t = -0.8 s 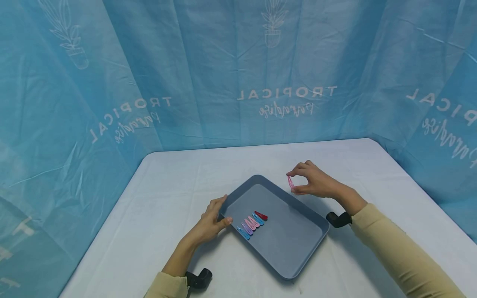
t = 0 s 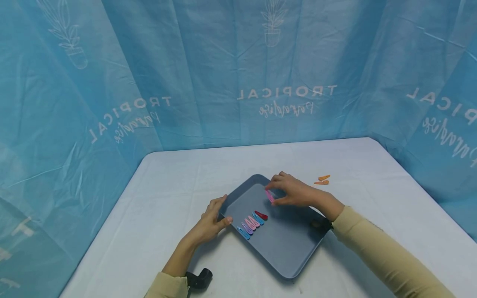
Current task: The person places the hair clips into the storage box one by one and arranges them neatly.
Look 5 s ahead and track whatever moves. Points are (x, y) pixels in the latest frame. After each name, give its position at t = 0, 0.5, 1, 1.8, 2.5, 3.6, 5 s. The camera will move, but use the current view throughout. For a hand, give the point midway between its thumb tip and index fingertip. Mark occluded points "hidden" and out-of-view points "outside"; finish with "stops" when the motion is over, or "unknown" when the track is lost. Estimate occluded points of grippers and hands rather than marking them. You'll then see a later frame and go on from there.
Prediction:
pink hair clip: (270, 196) (266, 206) (266, 211) stops
right hand: (262, 197) (257, 206) (257, 211) (257, 212) (271, 190) (298, 191) (295, 190)

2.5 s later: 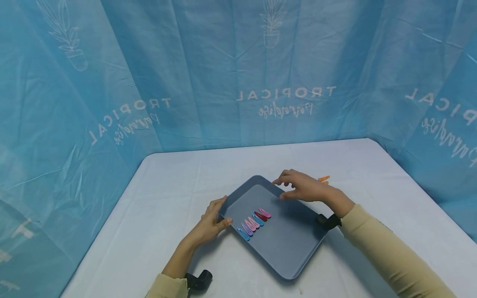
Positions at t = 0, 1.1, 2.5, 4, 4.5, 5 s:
orange hair clip: (302, 193) (302, 193) (301, 192) (302, 191) (299, 184) (286, 187)
right hand: (271, 191) (298, 192) (295, 191) (296, 191) (291, 185) (279, 188)

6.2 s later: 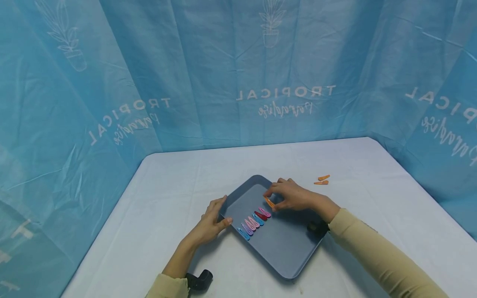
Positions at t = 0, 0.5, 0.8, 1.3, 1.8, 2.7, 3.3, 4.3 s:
right hand: (262, 203) (262, 208) (261, 209) (261, 210) (262, 205) (291, 172) (309, 177) (314, 186)

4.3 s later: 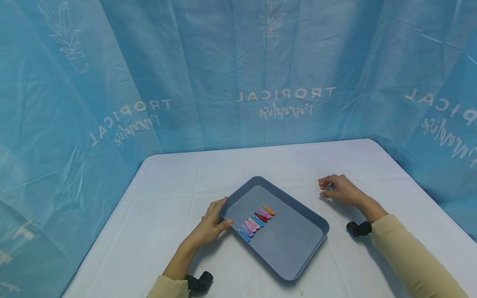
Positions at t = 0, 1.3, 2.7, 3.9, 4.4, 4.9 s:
orange hair clip: (322, 185) (321, 184) (301, 178) (275, 200) (273, 206) (272, 207)
right hand: (314, 188) (313, 183) (293, 179) (267, 200) (266, 205) (264, 207)

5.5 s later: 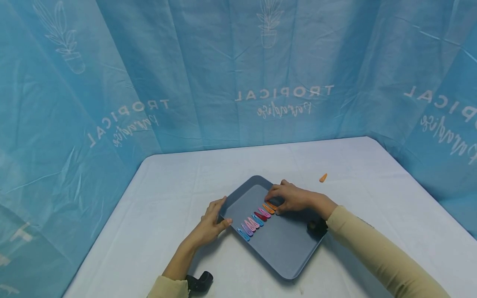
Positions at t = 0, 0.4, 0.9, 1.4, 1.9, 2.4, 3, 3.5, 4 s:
orange hair clip: (323, 178) (323, 178) hidden hidden hidden (324, 177) (324, 178) (322, 177) (313, 171)
right hand: (264, 206) (268, 192) (285, 171) (305, 167) (315, 171) (318, 177) (318, 178) (316, 176) (307, 171)

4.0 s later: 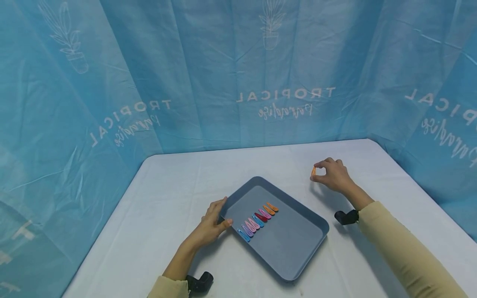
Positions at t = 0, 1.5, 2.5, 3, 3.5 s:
orange hair clip: (314, 172) (278, 189) (276, 203) (277, 204) hidden
right hand: (307, 172) (271, 188) (268, 203) (268, 205) unknown

